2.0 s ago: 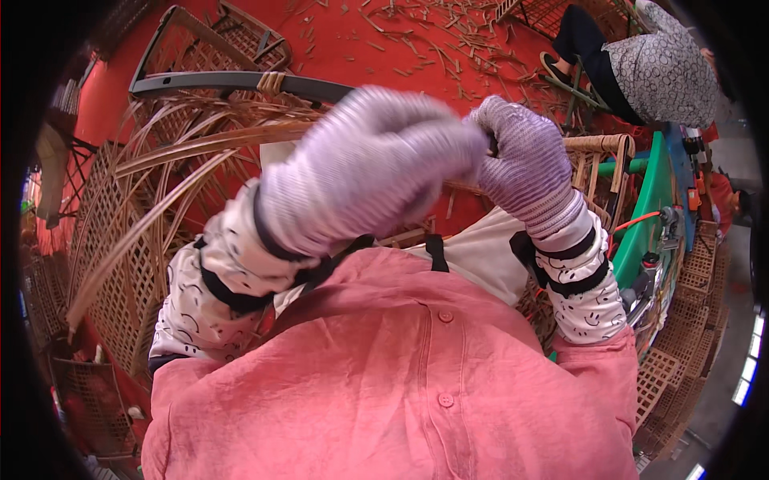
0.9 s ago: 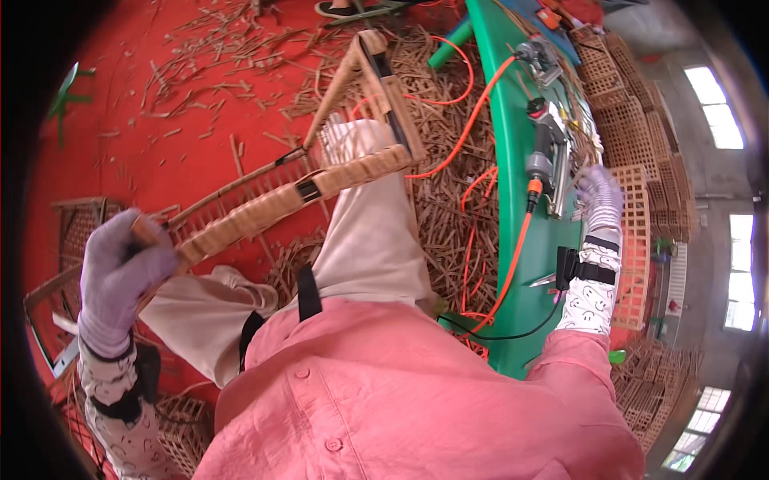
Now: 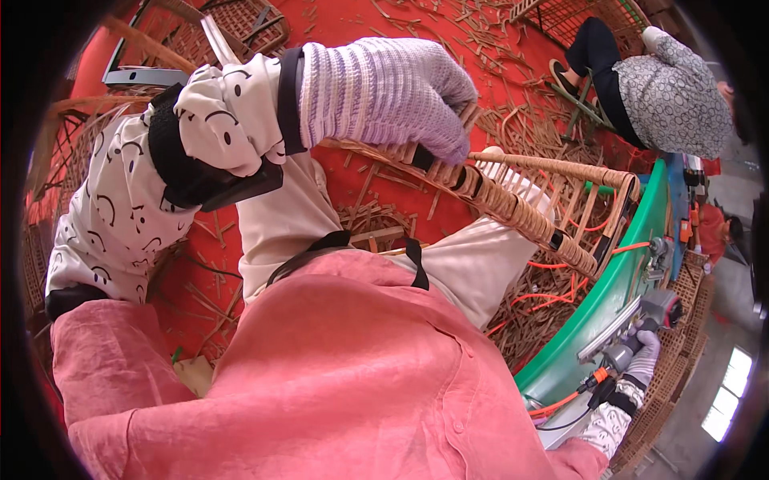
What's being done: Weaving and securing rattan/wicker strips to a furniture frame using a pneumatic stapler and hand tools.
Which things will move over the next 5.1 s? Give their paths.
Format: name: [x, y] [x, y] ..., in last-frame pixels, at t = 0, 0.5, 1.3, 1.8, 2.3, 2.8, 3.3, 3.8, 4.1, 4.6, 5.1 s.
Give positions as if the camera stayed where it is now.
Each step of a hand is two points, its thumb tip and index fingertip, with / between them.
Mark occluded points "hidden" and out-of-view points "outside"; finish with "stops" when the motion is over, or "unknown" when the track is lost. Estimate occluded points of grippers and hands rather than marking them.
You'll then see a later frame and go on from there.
wicker-woven metal furniture frame: [439, 174] [428, 173] [423, 175] [418, 180] [431, 169] [494, 187] [481, 171] [483, 167] [503, 151] [323, 64] [440, 132]
gray pneumatic stapler with red cap: [639, 326] [580, 283] [234, 127] [377, 185] [671, 431] [644, 348] [613, 371] stops
pink-handled snips: [539, 423] [539, 423] [539, 423] [539, 423] [539, 423] [539, 423] [547, 422] [590, 432] hidden [599, 118] [638, 165]
left hand: [462, 157]/[445, 151] [477, 150]/[458, 144] [479, 137]/[464, 131] [484, 140]/[467, 138] [485, 122]/[466, 127] [396, 136]/[448, 122] [366, 103]/[436, 81] [381, 106]/[440, 72] [458, 158]/[512, 78] [503, 133]/[511, 94] [499, 73]/[529, 74]
right hand: [640, 332]/[639, 322] [610, 404]/[623, 347] [589, 383]/[602, 313] [584, 364]/[597, 305] [663, 345]/[653, 338] [602, 337]/[604, 342] [546, 409]/[530, 421] [568, 432]/[564, 435] [626, 380]/[630, 371] [485, 196]/[528, 70] [586, 179]/[620, 139]

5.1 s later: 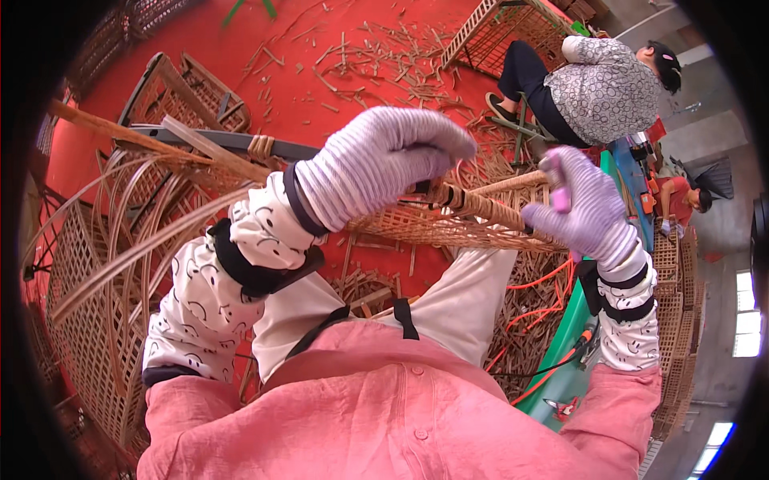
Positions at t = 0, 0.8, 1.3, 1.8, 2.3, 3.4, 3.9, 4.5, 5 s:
wicker-woven metal furniture frame: [415, 216] [391, 219] [364, 206] [422, 264] [404, 216] [471, 196] [457, 205] stops
pink-handled snips: [559, 192] [479, 202] [616, 300] hidden hidden hidden hidden hidden hidden
rattan binding strip: hidden hidden [128, 169] [397, 252] [470, 186] [495, 198] [481, 173] [473, 161] [452, 140]
left hand: [447, 160]/[468, 154] [442, 163]/[457, 152] [327, 175]/[328, 151] [497, 222]/[481, 225] [429, 177]/[396, 151] [460, 210]/[428, 162] [459, 208]/[423, 176] [454, 207]/[424, 174] [439, 204]/[458, 165]
right hand: [528, 211]/[548, 168] [485, 231]/[507, 200] [602, 302]/[616, 305] [534, 258]/[560, 212] [548, 138]/[541, 153] [596, 126]/[603, 206] [576, 64]/[602, 145] [553, 37]/[568, 93] [438, 54]/[450, 73]

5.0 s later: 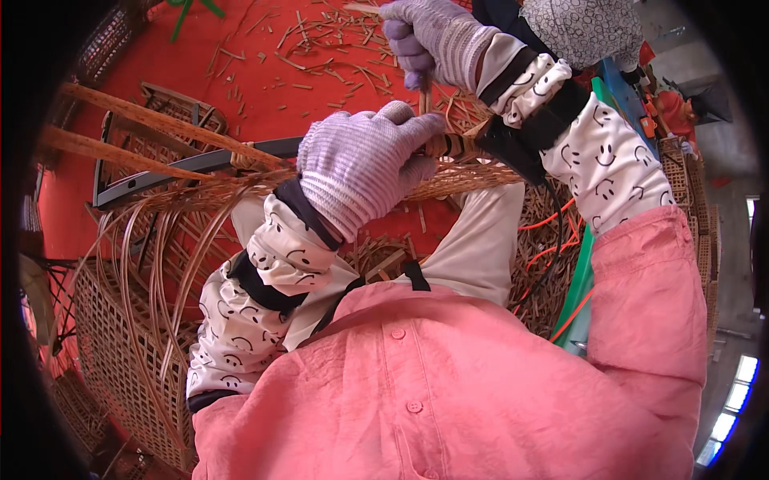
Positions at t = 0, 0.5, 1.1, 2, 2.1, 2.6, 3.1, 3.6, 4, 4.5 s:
wicker-woven metal furniture frame: [445, 166] [419, 178] [373, 196] [308, 189] [300, 196] [292, 197] [308, 195] [322, 191] [266, 183] [375, 203]
rattan binding strip: [424, 96] [429, 154] [381, 177] [414, 196] [406, 186] [413, 165] [405, 173] [414, 184] [367, 267] [405, 154]
left hand: [423, 167]/[434, 122] [400, 176]/[425, 139] [402, 128]/[402, 90] [412, 210]/[411, 187] [410, 206]/[396, 172] [415, 175]/[414, 174] [399, 192]/[389, 178] [427, 193]/[411, 182] [432, 162]/[434, 216] [396, 34]/[415, 64]
right hand: [387, 11]/[405, 28] [468, 161]/[468, 124] [422, 164]/[425, 138] [421, 163]/[415, 135] [428, 167]/[416, 137] [427, 170]/[417, 139] [431, 180]/[408, 151] [426, 179]/[393, 143] [420, 173]/[408, 122] [413, 180]/[413, 146]

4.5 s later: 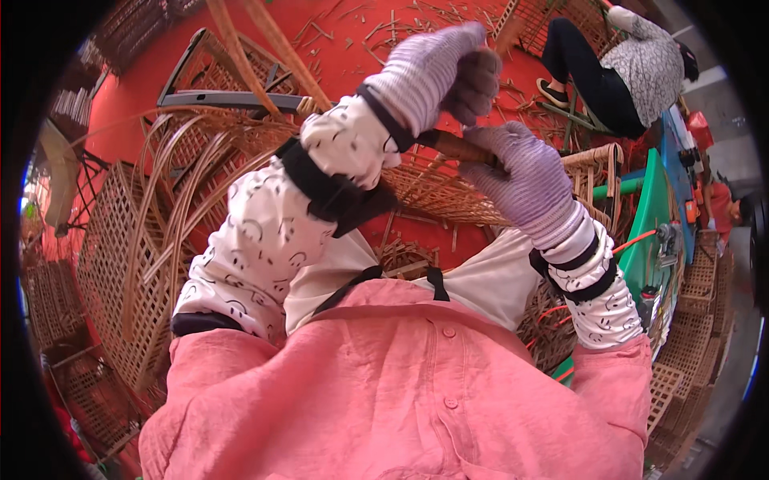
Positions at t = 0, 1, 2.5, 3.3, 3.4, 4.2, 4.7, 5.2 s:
wicker-woven metal furniture frame: [421, 180] [366, 160] [347, 159] [432, 194] [431, 185] [479, 139] [525, 179] [551, 181]
rattan binding strip: [463, 142] [447, 160] [445, 172] hidden hidden hidden hidden hidden
left hand: [482, 33]/[492, 64] [445, 171]/[436, 168] [433, 159]/[442, 167] [450, 182]/[449, 155] [450, 179]/[441, 153] [493, 111]/[494, 87] [540, 163]/[533, 147] [553, 155]/[541, 162]
right hand: [463, 169]/[471, 139] [463, 168]/[457, 129] [459, 169]/[454, 142] [429, 178]/[467, 164] [433, 181]/[469, 159] [560, 158]/[576, 143] [598, 209]/[609, 196] [635, 336]/[631, 338]

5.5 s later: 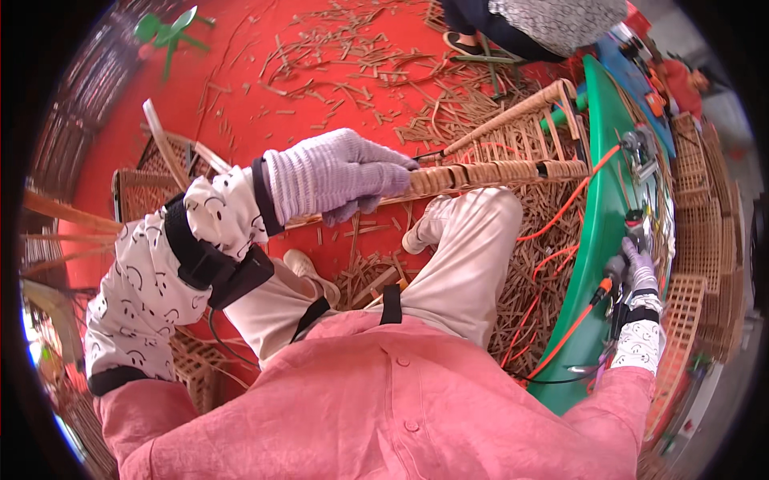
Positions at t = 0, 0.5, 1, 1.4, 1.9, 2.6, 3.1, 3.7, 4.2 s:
wicker-woven metal furniture frame: [421, 182] [415, 192] [419, 194] [424, 161] [426, 152] [433, 186] [424, 188] [434, 164] [418, 167]
gray pneumatic stapler with red cap: [627, 250] [659, 253] [539, 230] [484, 235] [457, 235] [622, 280] [615, 241] [619, 260] [619, 260]
pink-handled snips: [597, 378] [597, 378] [597, 378] [597, 378] [597, 378] [597, 378] [597, 378] [607, 363] [651, 308]
left hand: [401, 176]/[406, 170] [410, 170]/[413, 191] [425, 179]/[426, 202] [425, 180]/[424, 209] [429, 178]/[424, 211] [420, 158]/[405, 194] [379, 179]/[359, 195] [370, 135]/[352, 152] [382, 167]/[373, 163]
right hand: [624, 241]/[633, 249] [663, 255]/[660, 247] [563, 332]/[572, 269] [544, 350]/[552, 280] [561, 332]/[552, 283] [635, 271]/[633, 274] [629, 237]/[626, 245] [593, 386]/[614, 355] [631, 306]/[645, 303]

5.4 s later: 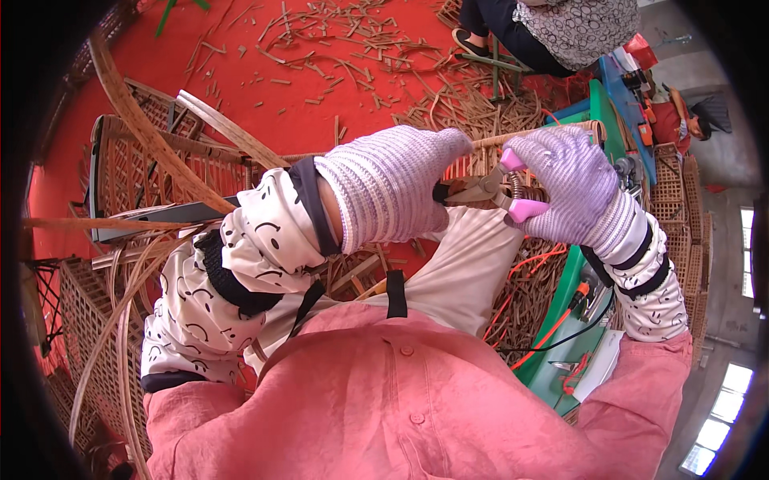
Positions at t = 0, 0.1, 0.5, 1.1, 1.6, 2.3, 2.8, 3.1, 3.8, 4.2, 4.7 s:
wicker-woven metal furniture frame: [463, 186] [461, 187] [464, 183] [414, 174] [413, 165] [451, 186] [437, 165] [432, 161] [450, 179] [465, 185] [472, 186]
pink-handled snips: [493, 187] [493, 189] [597, 179] [588, 349] [586, 354] [586, 354] [586, 354] [586, 354] [586, 354] [586, 354] hidden
metal hand tool with red cord: [573, 370] [573, 370] [573, 370] [573, 370] [573, 370] [573, 370] [567, 345] [560, 322] [516, 217] [539, 229] [541, 222]
left hand: [435, 211]/[454, 151] [438, 211]/[457, 153] [430, 203]/[446, 161] [410, 145]/[425, 113] [445, 131]/[483, 109] [467, 108]/[473, 96] [462, 140]/[495, 110] [466, 137]/[496, 111] [449, 187]/[469, 148] [455, 194]/[490, 157] [452, 197]/[490, 165]
right hand: [513, 211]/[515, 156] [512, 209]/[512, 155] [571, 196]/[593, 146] [591, 331]/[600, 338] [500, 205]/[510, 169] [572, 338]/[575, 333] [551, 389]/[554, 378] [558, 358]/[565, 353] [481, 226]/[473, 215] [507, 235]/[480, 225] [508, 228]/[493, 229]

